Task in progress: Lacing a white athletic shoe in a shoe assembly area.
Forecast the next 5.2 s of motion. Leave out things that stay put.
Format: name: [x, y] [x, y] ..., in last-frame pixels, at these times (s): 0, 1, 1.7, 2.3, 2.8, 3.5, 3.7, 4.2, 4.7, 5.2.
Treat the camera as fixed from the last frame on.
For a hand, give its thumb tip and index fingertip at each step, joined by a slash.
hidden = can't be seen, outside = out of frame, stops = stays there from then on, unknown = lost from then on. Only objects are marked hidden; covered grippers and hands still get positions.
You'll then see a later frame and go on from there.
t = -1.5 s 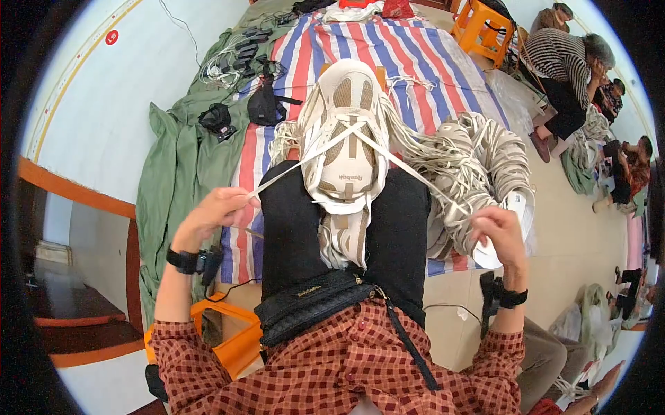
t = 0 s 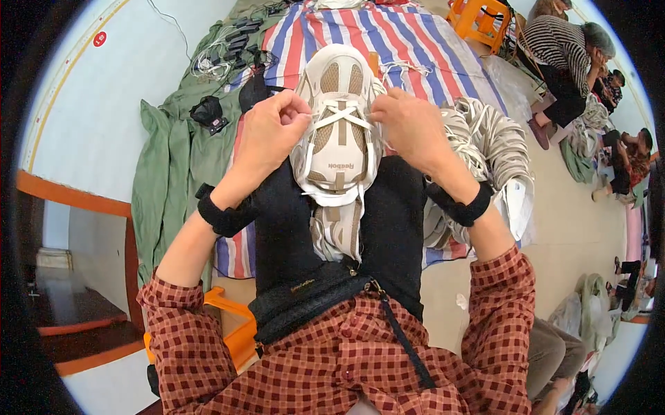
white flat shoelace: [341, 113] [341, 112] [324, 108] [341, 111] [344, 104] [398, 100] [337, 118] [339, 112] [349, 130] [342, 116]
left hand: [303, 117]/[302, 112] [330, 137]/[313, 107] [286, 119]/[288, 97] [300, 124]/[307, 106] [323, 126]/[324, 121] [293, 103]/[298, 90] [295, 125]/[297, 115] [393, 277]/[390, 267] [328, 106]/[328, 97] [293, 130]/[295, 127]
right hand: [376, 116]/[379, 115] [378, 106]/[377, 113] [344, 135]/[353, 114] [374, 130]/[373, 124] [366, 133]/[365, 122] [275, 57]/[289, 46] [340, 132]/[342, 116] [336, 214]/[327, 198] [465, 243]/[454, 263] [497, 267]/[493, 268]

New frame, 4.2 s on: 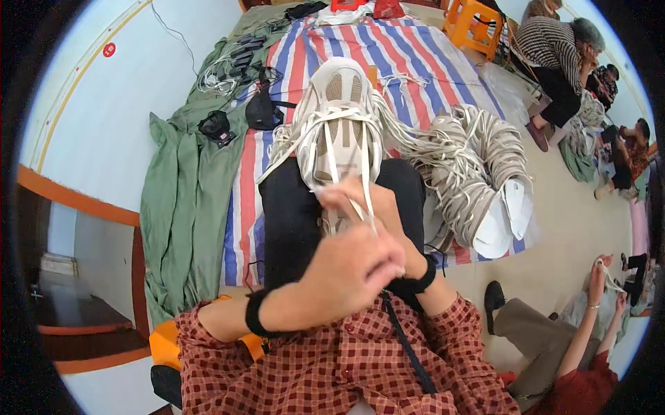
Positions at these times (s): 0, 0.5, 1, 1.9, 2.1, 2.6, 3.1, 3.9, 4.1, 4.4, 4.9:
white flat shoelace: [341, 116] [351, 135] [344, 125] [337, 122] [336, 122] [322, 128] [341, 121] [349, 128] stops
left hand: [395, 262]/[391, 252] [331, 114]/[331, 106] [300, 136]/[302, 133] [132, 199]/[136, 196] [106, 236]/[105, 229] [147, 230]/[144, 222] [324, 113]/[320, 100] [332, 140]/[332, 127] [328, 112]/[330, 106] [315, 102]/[323, 97] [319, 120]/[316, 96]
right hand: [340, 211]/[332, 196] [464, 237]/[455, 258] [501, 267]/[497, 268] [367, 131]/[379, 126] [371, 144]/[381, 143] [338, 116]/[321, 103] [376, 120]/[381, 118] [385, 154]/[386, 160] [379, 156]/[381, 161] [380, 157]/[381, 162] [417, 148]/[414, 154]

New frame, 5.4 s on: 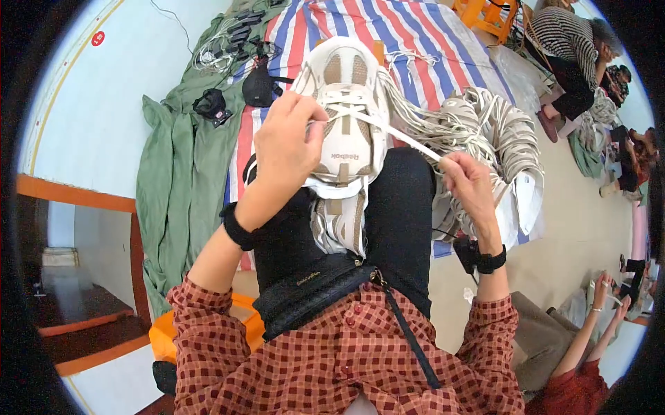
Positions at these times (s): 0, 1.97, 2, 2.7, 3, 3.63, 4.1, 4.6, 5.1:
left hand: [317, 121]/[318, 113] [301, 119]/[302, 118] [303, 118]/[303, 116] [314, 112]/[314, 107] [311, 111]/[308, 106] [310, 128]/[308, 111] [321, 133]/[325, 123] [325, 122]/[327, 112] [355, 75]/[346, 72]
right hand: [445, 162]/[441, 171] [386, 122]/[388, 119] [387, 121]/[388, 118] [385, 116]/[387, 114] [382, 116]/[380, 111] [388, 139]/[385, 123] [381, 138]/[372, 124] [380, 126]/[380, 119] [335, 197]/[322, 188]

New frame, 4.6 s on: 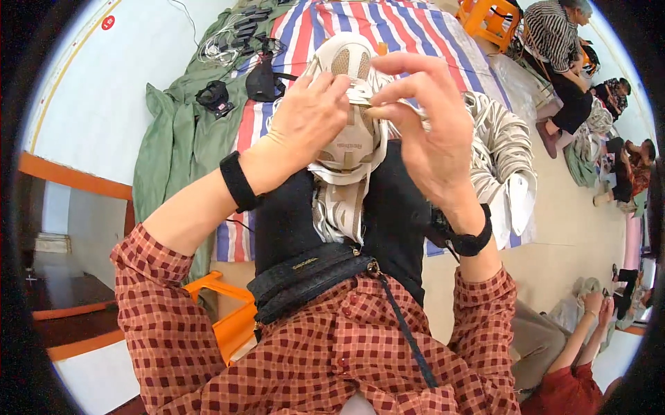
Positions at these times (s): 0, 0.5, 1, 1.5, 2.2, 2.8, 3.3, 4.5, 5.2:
white flat shoelace: [359, 98] [353, 94] [354, 103] [347, 105] [351, 104] [341, 104] [347, 105] [356, 113] [345, 106]
left hand: [331, 111]/[333, 102] [366, 63]/[358, 61] [335, 96]/[328, 87] [336, 107]/[337, 91] [336, 146]/[338, 140] [119, 185]/[120, 181] [318, 131]/[311, 113] [342, 40]/[364, 31] [98, 164]/[100, 152]
right hand: [385, 112]/[386, 104] [342, 170]/[330, 162] [462, 195]/[448, 194] [519, 267]/[519, 259] [412, 127]/[413, 123] [391, 123]/[400, 132] [410, 150]/[403, 158] [418, 186]/[410, 167] [531, 233]/[532, 225]

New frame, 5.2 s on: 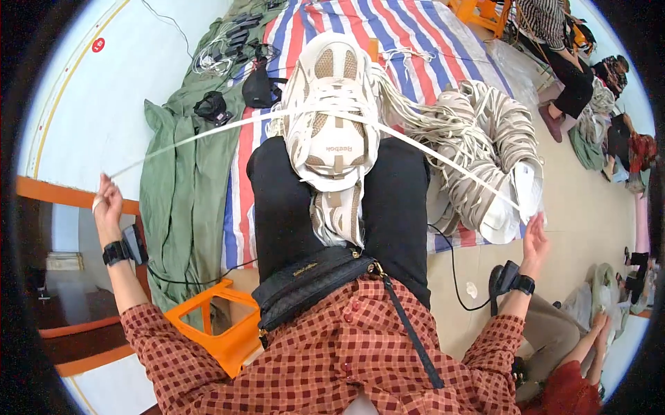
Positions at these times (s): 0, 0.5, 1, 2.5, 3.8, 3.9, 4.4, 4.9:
left hand: [102, 184]/[103, 172] [148, 173]/[155, 165] [281, 130]/[286, 128] [311, 139]/[319, 126] [359, 131]/[355, 126] [357, 163]/[352, 162] [301, 190]/[292, 183] [312, 198]/[308, 192]
right hand: [540, 223]/[540, 214] [405, 132]/[400, 134] [382, 111]/[381, 117] [383, 149]/[369, 125] [384, 151]/[378, 118] [383, 174]/[374, 143] [359, 136]/[359, 127] [359, 128]/[358, 123]

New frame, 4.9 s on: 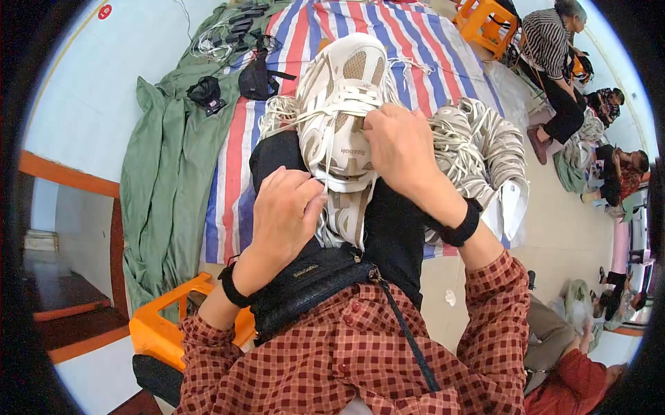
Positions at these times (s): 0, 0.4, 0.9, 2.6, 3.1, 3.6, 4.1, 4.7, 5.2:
white and tan shoe upper: [344, 112] [346, 110] [344, 109] [365, 116] stops
white flat shoelace: [346, 105] [348, 105] [349, 102] [372, 109] [364, 107] [362, 102] [365, 104] [363, 109] [367, 114]
left hand: [321, 197]/[317, 191] [320, 202]/[317, 196] [305, 194]/[311, 181] [350, 120]/[350, 114] [349, 124]/[346, 119] [337, 116]/[337, 111] [342, 116]/[351, 106] [331, 111]/[332, 103] [343, 113]/[334, 108]
right hand: [376, 134]/[375, 129] [371, 134]/[370, 128] [361, 137]/[357, 125] [387, 146]/[388, 140] [380, 138]/[380, 128] [386, 132]/[385, 125] [383, 133]/[384, 123] [449, 174]/[447, 170] [450, 207]/[448, 206]

